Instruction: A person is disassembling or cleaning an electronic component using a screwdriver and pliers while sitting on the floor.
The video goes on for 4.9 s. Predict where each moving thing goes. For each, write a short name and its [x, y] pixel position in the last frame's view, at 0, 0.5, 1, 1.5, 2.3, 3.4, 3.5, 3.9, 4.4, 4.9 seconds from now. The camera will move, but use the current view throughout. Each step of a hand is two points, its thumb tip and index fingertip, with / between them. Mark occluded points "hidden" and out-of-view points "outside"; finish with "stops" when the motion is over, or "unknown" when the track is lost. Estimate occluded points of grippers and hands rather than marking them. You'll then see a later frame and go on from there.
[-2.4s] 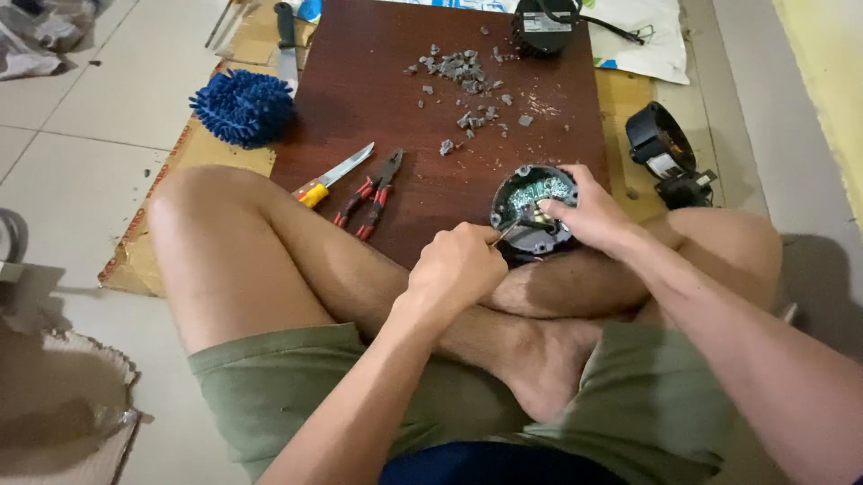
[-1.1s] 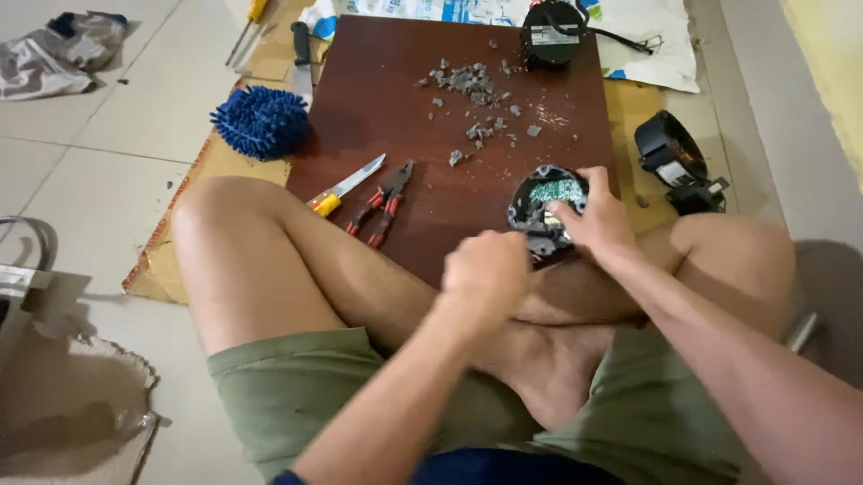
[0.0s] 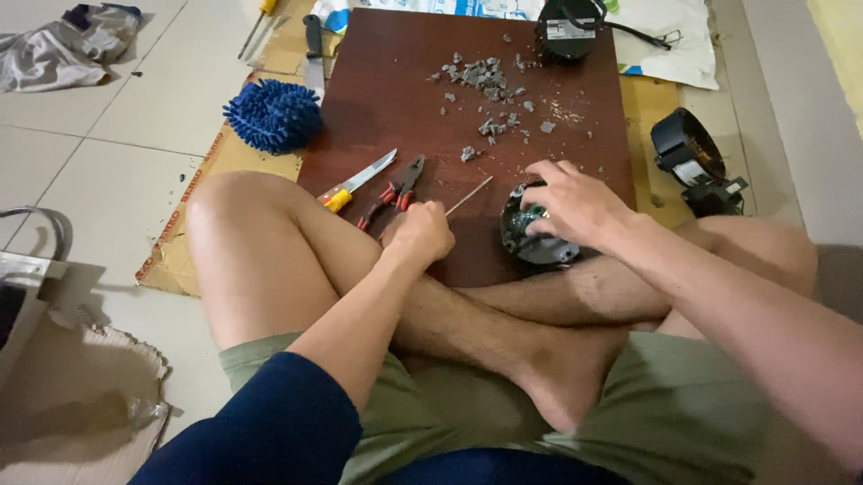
round black motor housing with green circuit board: [542, 226] [541, 234] [542, 224] [558, 197] [546, 205] [556, 204] [556, 207] [550, 218] [555, 212] [540, 220]
thin screwdriver with dark handle: [445, 214] [447, 216] [467, 213] stops
pliers with red and black handles: [395, 193] [395, 193] [401, 186] [437, 188] [514, 217] [516, 225] [519, 227] [523, 242] [528, 219] [512, 227]
left hand: [434, 231]/[435, 226] [436, 231]/[437, 234] [396, 201]/[383, 190] [425, 206]/[411, 189] [504, 232]/[486, 239] [519, 245]/[518, 248] [522, 242]/[524, 250] [532, 263]/[530, 272] [512, 226]/[490, 209] [486, 246]/[473, 237]
right hand: [529, 230]/[522, 209] [523, 236]/[522, 203] [525, 208]/[534, 173] [577, 190]/[603, 199] [559, 210]/[586, 195] [594, 161]/[586, 179] [597, 164]/[585, 185] [579, 170]/[580, 189] [596, 172]/[591, 193] [565, 185]/[576, 197]

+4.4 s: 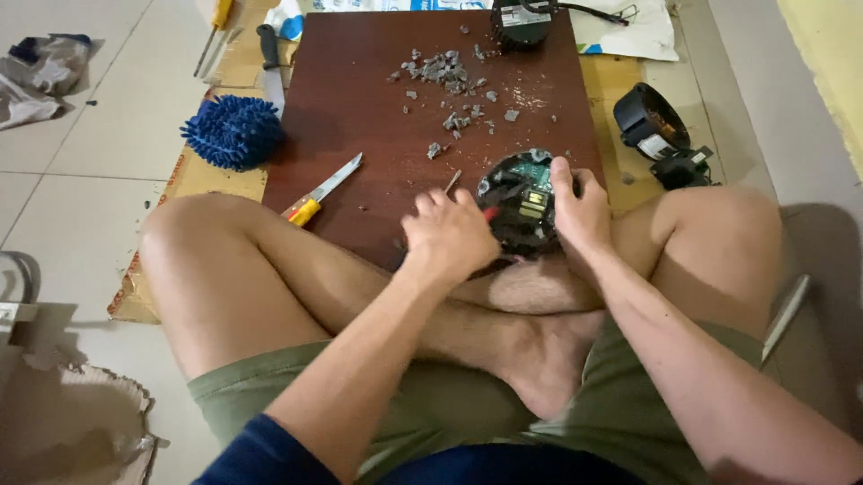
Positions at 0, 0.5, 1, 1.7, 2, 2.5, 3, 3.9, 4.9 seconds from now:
round black motor housing with green circuit board: [522, 203] [506, 213] [503, 213] [503, 216] [500, 219] [503, 213] [491, 223] [491, 217] [479, 214]
pliers with red and black handles: [485, 217] [474, 226] [472, 224] [441, 219] [439, 229] [464, 218] [449, 227] [457, 223] [423, 235]
left hand: [477, 223]/[456, 207] [455, 245]/[443, 236] [457, 253]/[446, 232] [447, 225]/[443, 216] [462, 243]/[445, 227] [438, 225]/[439, 222] [425, 241]/[429, 225] [451, 244]/[436, 244] [424, 253]/[430, 253]
right hand: [556, 160]/[556, 180] [525, 176]/[541, 186] [519, 185]/[528, 194] [520, 196]/[541, 179] [514, 199]/[528, 181] [532, 202]/[539, 174] [522, 208]/[518, 180] [522, 197]/[518, 186] [510, 188]/[495, 174]

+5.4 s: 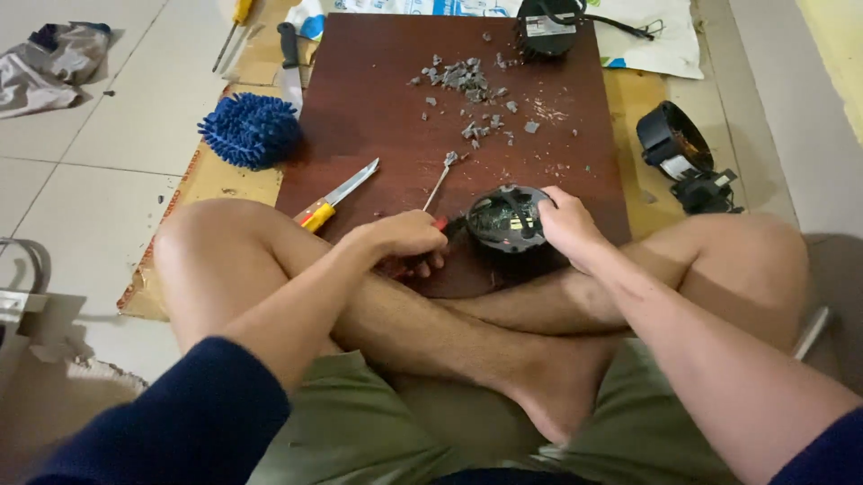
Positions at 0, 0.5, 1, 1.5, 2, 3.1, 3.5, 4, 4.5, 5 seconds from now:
round black motor housing with green circuit board: [511, 225] [509, 224] [509, 224] [509, 224] [509, 224] [532, 195] [528, 212] [524, 223] [538, 214] [537, 221]
thin screwdriver with dark handle: [427, 203] [427, 203] [427, 203] [427, 203] [427, 203] [425, 202] [462, 260] [499, 259] [528, 259] [492, 276]
pliers with red and black handles: [437, 226] [441, 234] [398, 193] [411, 197] [398, 189] [355, 205] stops
left hand: [434, 250]/[439, 260] [430, 244]/[427, 235] [411, 208]/[406, 206] [418, 217]/[413, 215] [395, 190]/[374, 186] [425, 214]/[429, 209] [456, 265]/[471, 263] [484, 277]/[494, 274] [533, 290]/[521, 271] [501, 285]/[508, 271]
right hand: [537, 202]/[530, 193] [548, 177]/[547, 172] [480, 186]/[523, 203] [599, 153]/[597, 158] [587, 154]/[606, 179] [535, 204]/[552, 198] [535, 219]/[564, 192] [528, 219]/[548, 195] [541, 209]/[567, 199] [543, 203]/[579, 192]

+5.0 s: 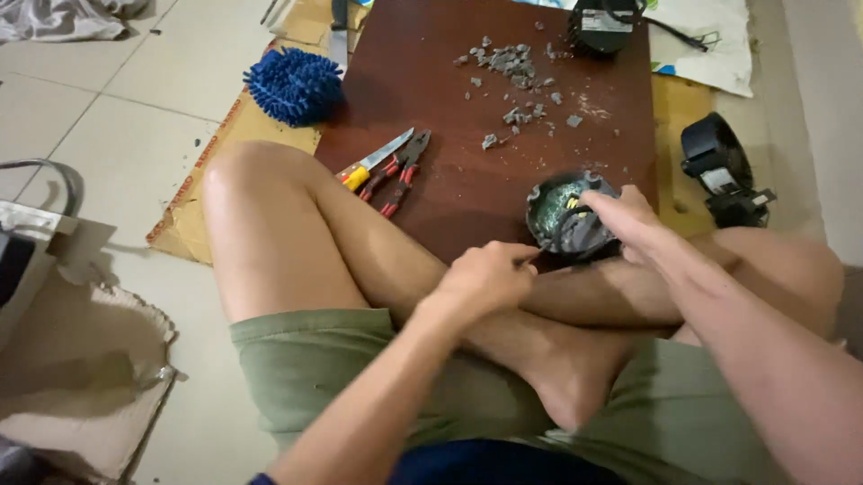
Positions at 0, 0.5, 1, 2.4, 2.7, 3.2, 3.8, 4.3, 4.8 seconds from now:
thin screwdriver with dark handle: [530, 259] [522, 251] [534, 261] hidden [536, 261] [577, 250] [544, 235] [575, 249] [527, 247]
left hand: [536, 269]/[542, 258] [514, 257]/[525, 252] [505, 283]/[527, 269] [592, 236]/[584, 230] [534, 274]/[542, 257] [586, 266]/[583, 252] [530, 257]/[542, 242] [582, 253]/[573, 246] [534, 257]/[541, 243]
right hand: [582, 199]/[618, 193] [570, 193]/[585, 189] [566, 181]/[579, 186] [617, 169]/[619, 195] [600, 172]/[601, 183] [615, 172]/[609, 179] [618, 176]/[615, 181] [613, 178]/[610, 181] [612, 172]/[610, 175]

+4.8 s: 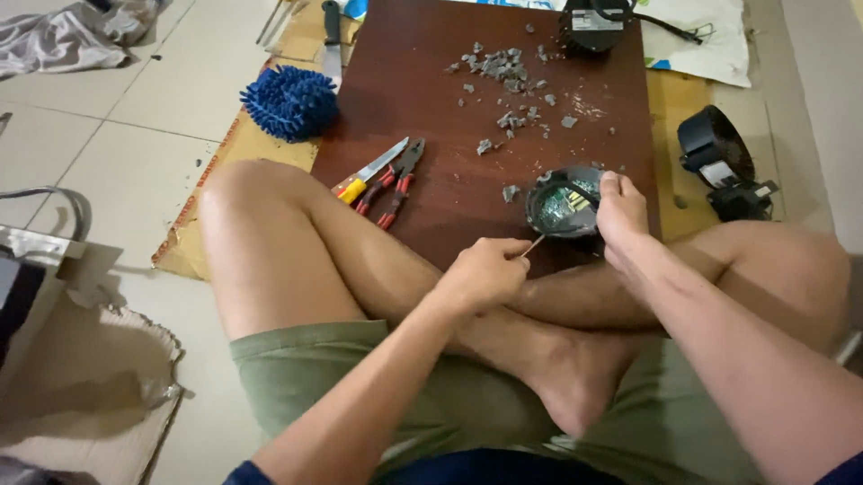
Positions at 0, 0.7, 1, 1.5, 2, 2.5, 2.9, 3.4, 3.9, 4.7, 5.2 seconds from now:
round black motor housing with green circuit board: [568, 207] [563, 215] [554, 229] [557, 219] [558, 216] [566, 212] [566, 210] [564, 211] [560, 210] [579, 136] [578, 186]
thin screwdriver with dark handle: [525, 253] [533, 266] [529, 260] [524, 252] hidden hidden hidden [551, 250] [536, 258] [485, 210] [501, 224]
left hand: [531, 263]/[538, 249] [537, 281]/[542, 264] [544, 256]/[540, 246] [520, 270]/[526, 258] [532, 274]/[534, 263] [546, 257]/[547, 265] [555, 254]/[551, 250] [545, 270]/[544, 253] [534, 258]/[537, 254] [483, 215]/[478, 208] [506, 244]/[499, 220]
right hand: [608, 174]/[607, 177] [594, 182]/[588, 188] [583, 187]/[580, 192] [588, 184]/[583, 191] [594, 182]/[590, 188] [599, 182]/[600, 184] [603, 179]/[605, 180] [603, 180]/[602, 176] [576, 186]/[595, 192] [579, 158]/[609, 134] [603, 169]/[624, 172]

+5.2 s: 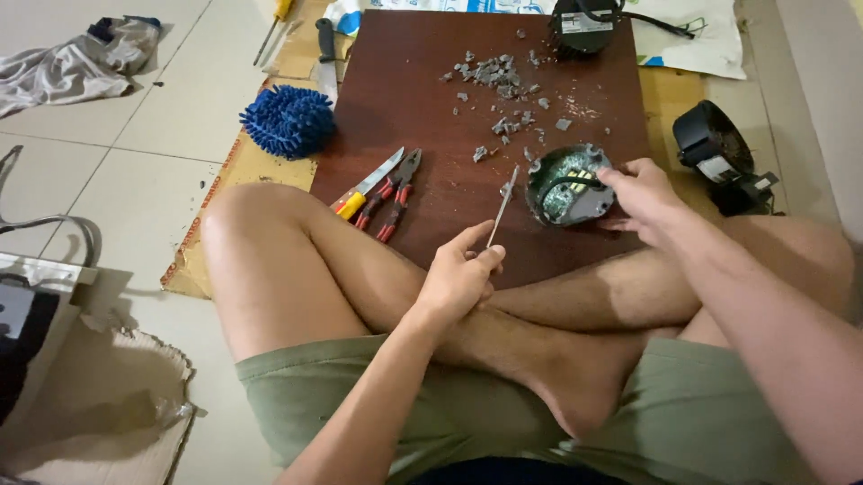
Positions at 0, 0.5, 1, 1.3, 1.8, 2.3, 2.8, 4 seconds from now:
round black motor housing with green circuit board: [570, 187] [571, 183] [563, 222] [561, 214] [560, 211] [558, 212] [558, 213] [563, 201]
thin screwdriver with dark handle: [494, 230] [508, 247] [509, 263] [506, 267] [503, 267] [495, 252] [510, 260] [567, 243]
left hand: [499, 250]/[492, 226] [513, 262]/[514, 240] [504, 271]/[514, 256] [505, 275]/[514, 261] [500, 279]/[513, 265] [495, 263]/[502, 251] [505, 269]/[515, 254] [567, 264]/[566, 247]
right hand: [594, 169]/[616, 170] [565, 172]/[594, 171] [564, 217]/[583, 186] [558, 217]/[577, 190] [559, 211]/[581, 197] [553, 210]/[584, 201] [566, 215]/[583, 195] [588, 220]/[602, 166]

